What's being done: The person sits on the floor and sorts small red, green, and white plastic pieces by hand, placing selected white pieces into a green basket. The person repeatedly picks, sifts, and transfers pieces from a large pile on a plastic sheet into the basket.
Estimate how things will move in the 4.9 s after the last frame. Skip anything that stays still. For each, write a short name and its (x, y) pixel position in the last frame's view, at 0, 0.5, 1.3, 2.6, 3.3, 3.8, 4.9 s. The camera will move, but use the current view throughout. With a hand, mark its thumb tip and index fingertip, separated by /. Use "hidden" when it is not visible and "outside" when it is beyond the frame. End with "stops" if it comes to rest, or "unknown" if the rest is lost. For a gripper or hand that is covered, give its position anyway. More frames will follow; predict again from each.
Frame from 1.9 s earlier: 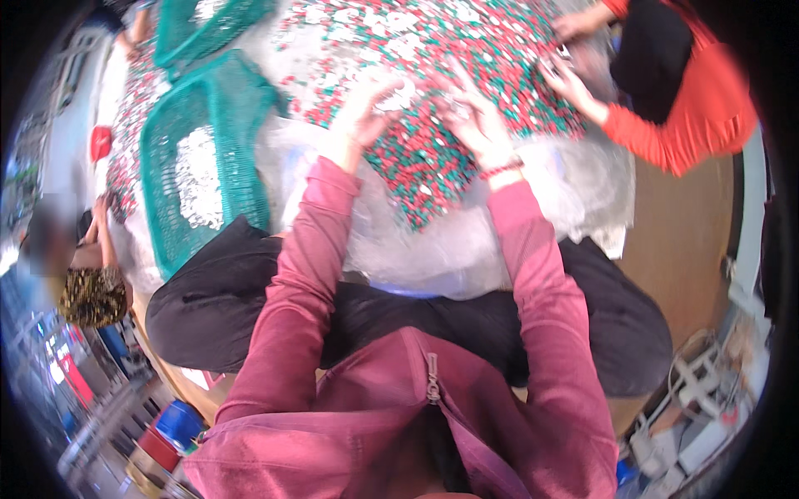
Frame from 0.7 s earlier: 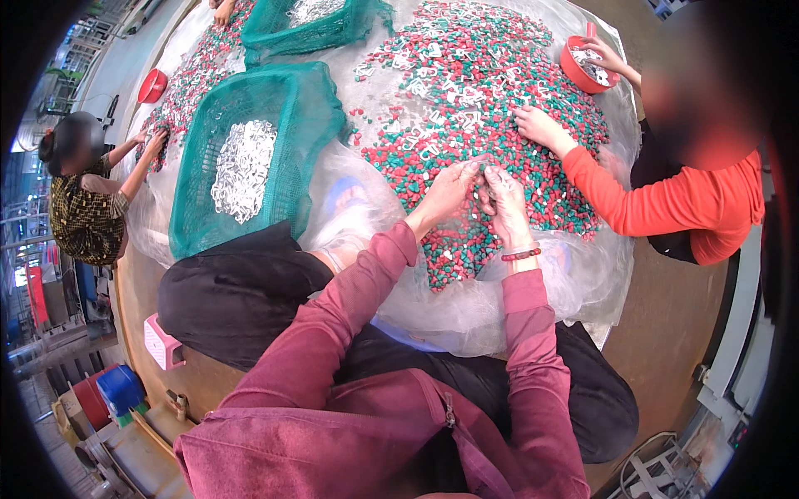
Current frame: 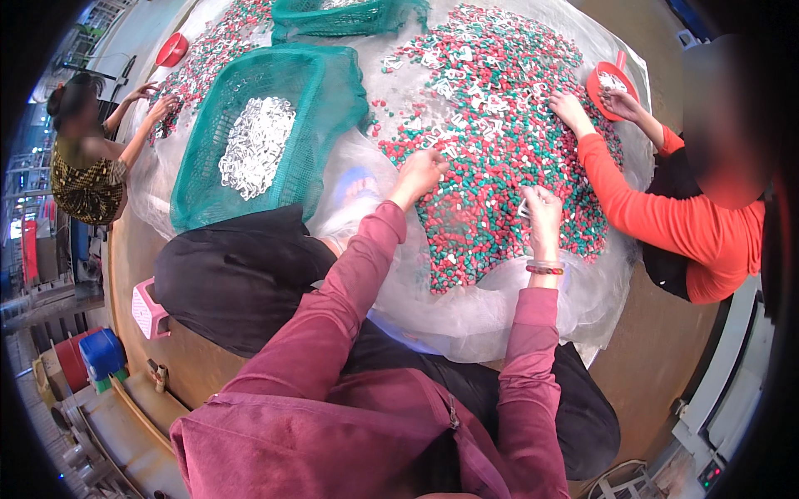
first handful of white buckle pieces: (526, 206) (523, 187) (508, 177) (359, 101) hidden hidden hidden
left hand: (448, 167)/(440, 162) (460, 161)/(454, 152) (429, 117)/(430, 116) (333, 104)/(340, 82) (437, 148)/(431, 114) (450, 140)/(454, 120) (469, 148)/(473, 143)
right hand: (526, 185)/(525, 198) (538, 169)/(526, 165) (517, 156)/(513, 172) (479, 132)/(482, 97) (496, 167)/(516, 131) (485, 139)/(485, 127) (514, 166)/(505, 162)

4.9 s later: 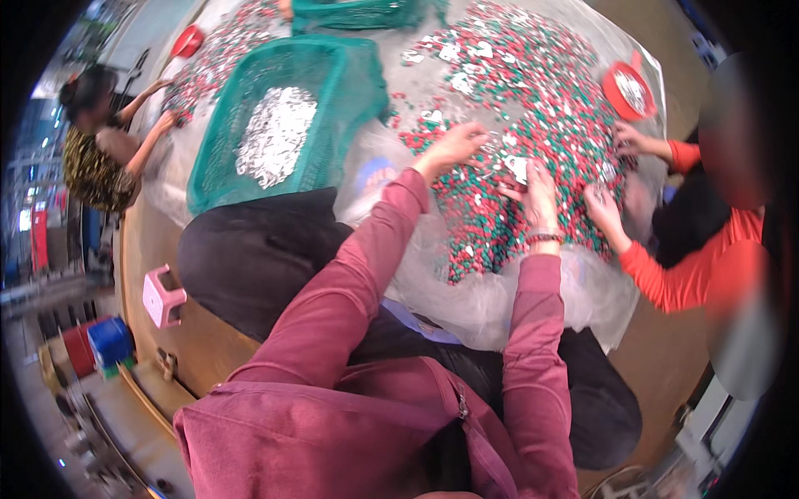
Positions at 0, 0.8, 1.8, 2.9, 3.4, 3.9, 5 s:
second handful of white buckle pieces: (517, 168) (533, 191) (517, 165) (542, 166) (542, 169) (542, 172) (543, 191)
small bunch of white buckle pieces: hidden hidden (472, 102) hidden (469, 98) (486, 125) hidden
left hand: (488, 142)/(492, 138) (472, 146)/(478, 130) (463, 81)/(476, 99) (499, 144)/(493, 139) (463, 98)/(468, 96) (477, 99)/(485, 108) (483, 150)/(480, 143)
right hand: (532, 161)/(523, 157) (540, 182)/(536, 170) (512, 159)/(515, 156) (560, 152)/(544, 141) (506, 162)/(508, 154) (548, 161)/(544, 155) (558, 178)/(546, 163)

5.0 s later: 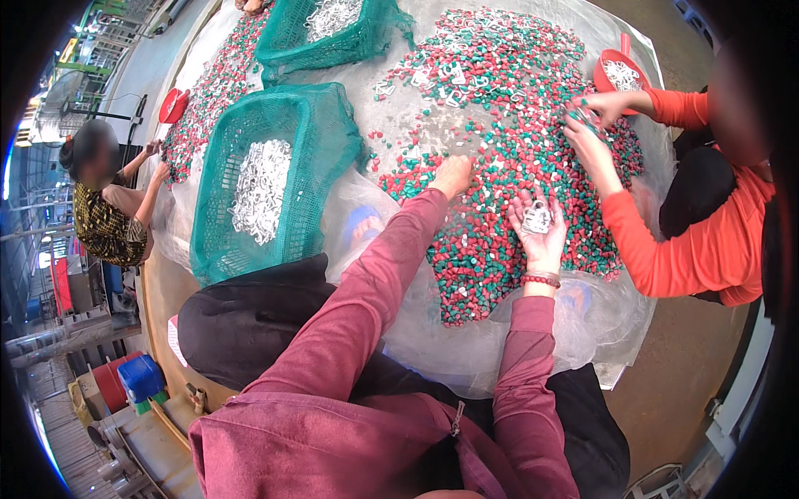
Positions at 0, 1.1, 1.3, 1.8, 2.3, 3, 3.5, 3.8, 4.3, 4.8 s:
second handful of white buckle pieces: (537, 218) (371, 168) hidden hidden hidden hidden hidden hidden hidden hidden
left hand: (473, 178)/(469, 170) (348, 150)/(349, 138) (255, 169)/(260, 138) (416, 162)/(418, 144) (434, 172)/(429, 162) (440, 148)/(442, 148) (461, 146)/(450, 142) (461, 158)/(450, 143) (407, 122)/(407, 137) (264, 142)/(236, 139)
right hand: (552, 202)/(538, 187) (453, 148)/(444, 131) (507, 133)/(504, 112) (434, 238)/(421, 216) (492, 205)/(497, 170) (491, 205)/(488, 182) (519, 145)/(520, 124) (483, 186)/(472, 163) (510, 214)/(507, 191) (507, 215)/(527, 208)

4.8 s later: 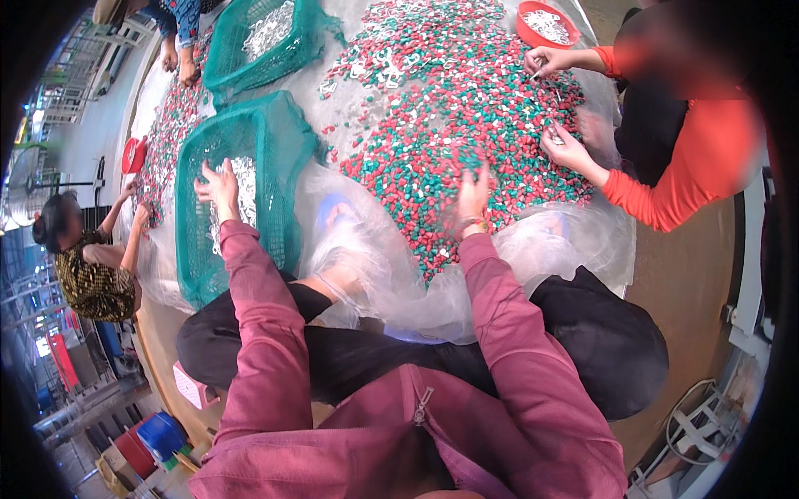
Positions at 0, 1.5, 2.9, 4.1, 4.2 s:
left hand: (227, 160)/(201, 164) (404, 76)/(397, 69) (424, 151)/(424, 151) (431, 184)/(426, 174) (432, 179)/(425, 171)
right hand: (466, 171)/(483, 161) (407, 84)/(418, 68) (467, 198)/(474, 185) (471, 185)/(474, 180) (474, 183)/(476, 177)

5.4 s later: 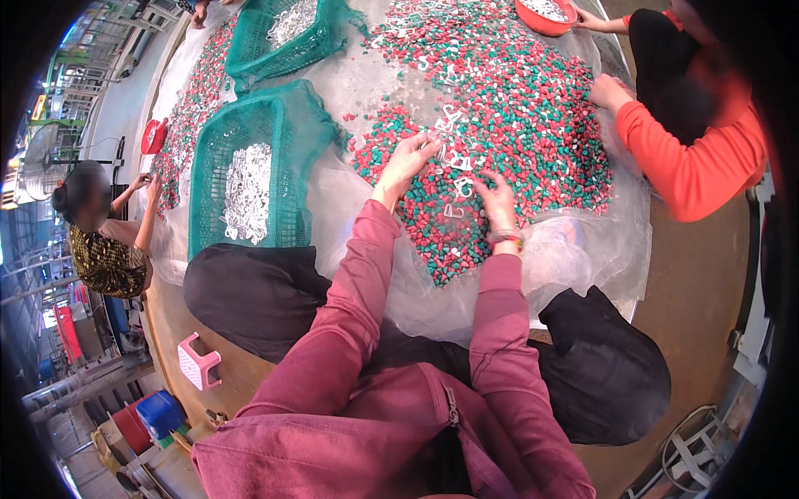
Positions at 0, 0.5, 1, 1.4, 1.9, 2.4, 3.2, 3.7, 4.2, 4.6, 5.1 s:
third handful of white buckle pieces: (428, 142) (418, 145) (408, 149) (437, 143) (429, 141) (419, 138) (400, 120) (420, 120) (441, 120) (422, 169) hidden
small bunch of white buckle pieces: (464, 186) (492, 200) (499, 178) (514, 195) (507, 194) (500, 194) (502, 177) (503, 167) (486, 170) (425, 145) hidden
left hand: (439, 143)/(441, 149) (458, 169)/(445, 154) (409, 123)/(416, 126) (448, 163)/(438, 153) (398, 112)/(406, 109) (404, 109)/(421, 112) (404, 103)/(412, 114) (446, 135)/(430, 127) (443, 127)/(450, 132) (401, 155)/(411, 147) (245, 182)/(271, 141)
right hand: (475, 182)/(481, 171) (494, 180)/(493, 184) (500, 175)/(510, 167) (513, 181)/(517, 181) (443, 215)/(446, 200) (513, 171)/(505, 184) (474, 144)/(483, 140) (502, 159)/(506, 155) (487, 150)/(490, 144) (414, 152)/(414, 127) (459, 109)/(470, 85)

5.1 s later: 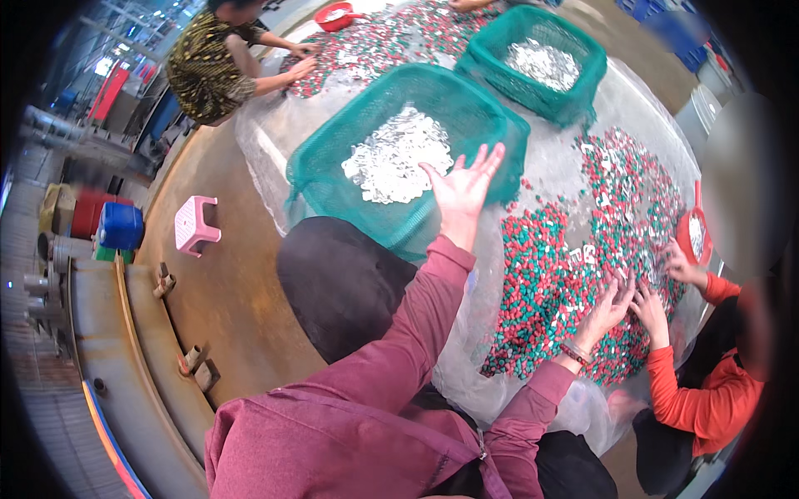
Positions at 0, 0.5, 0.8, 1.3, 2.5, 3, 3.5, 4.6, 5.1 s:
fourth handful of white buckle pieces: hidden hidden hidden hidden (573, 314) (582, 348) (585, 336) (584, 346) (589, 355)
left hand: (429, 157)/(474, 147) (578, 262)/(587, 241) (579, 273)/(585, 263) (587, 241)/(588, 238) (597, 269)/(602, 267) (603, 289)/(596, 282) (591, 256)/(583, 240) (568, 255)/(566, 250) (567, 260)/(571, 246)
right hand: (616, 278)/(633, 268) (617, 326)/(633, 320) (606, 323)/(615, 317) (593, 287)/(601, 273) (578, 317)/(590, 314) (606, 342)/(590, 347) (603, 332)/(607, 321) (597, 345)/(603, 334) (605, 350)/(608, 340)

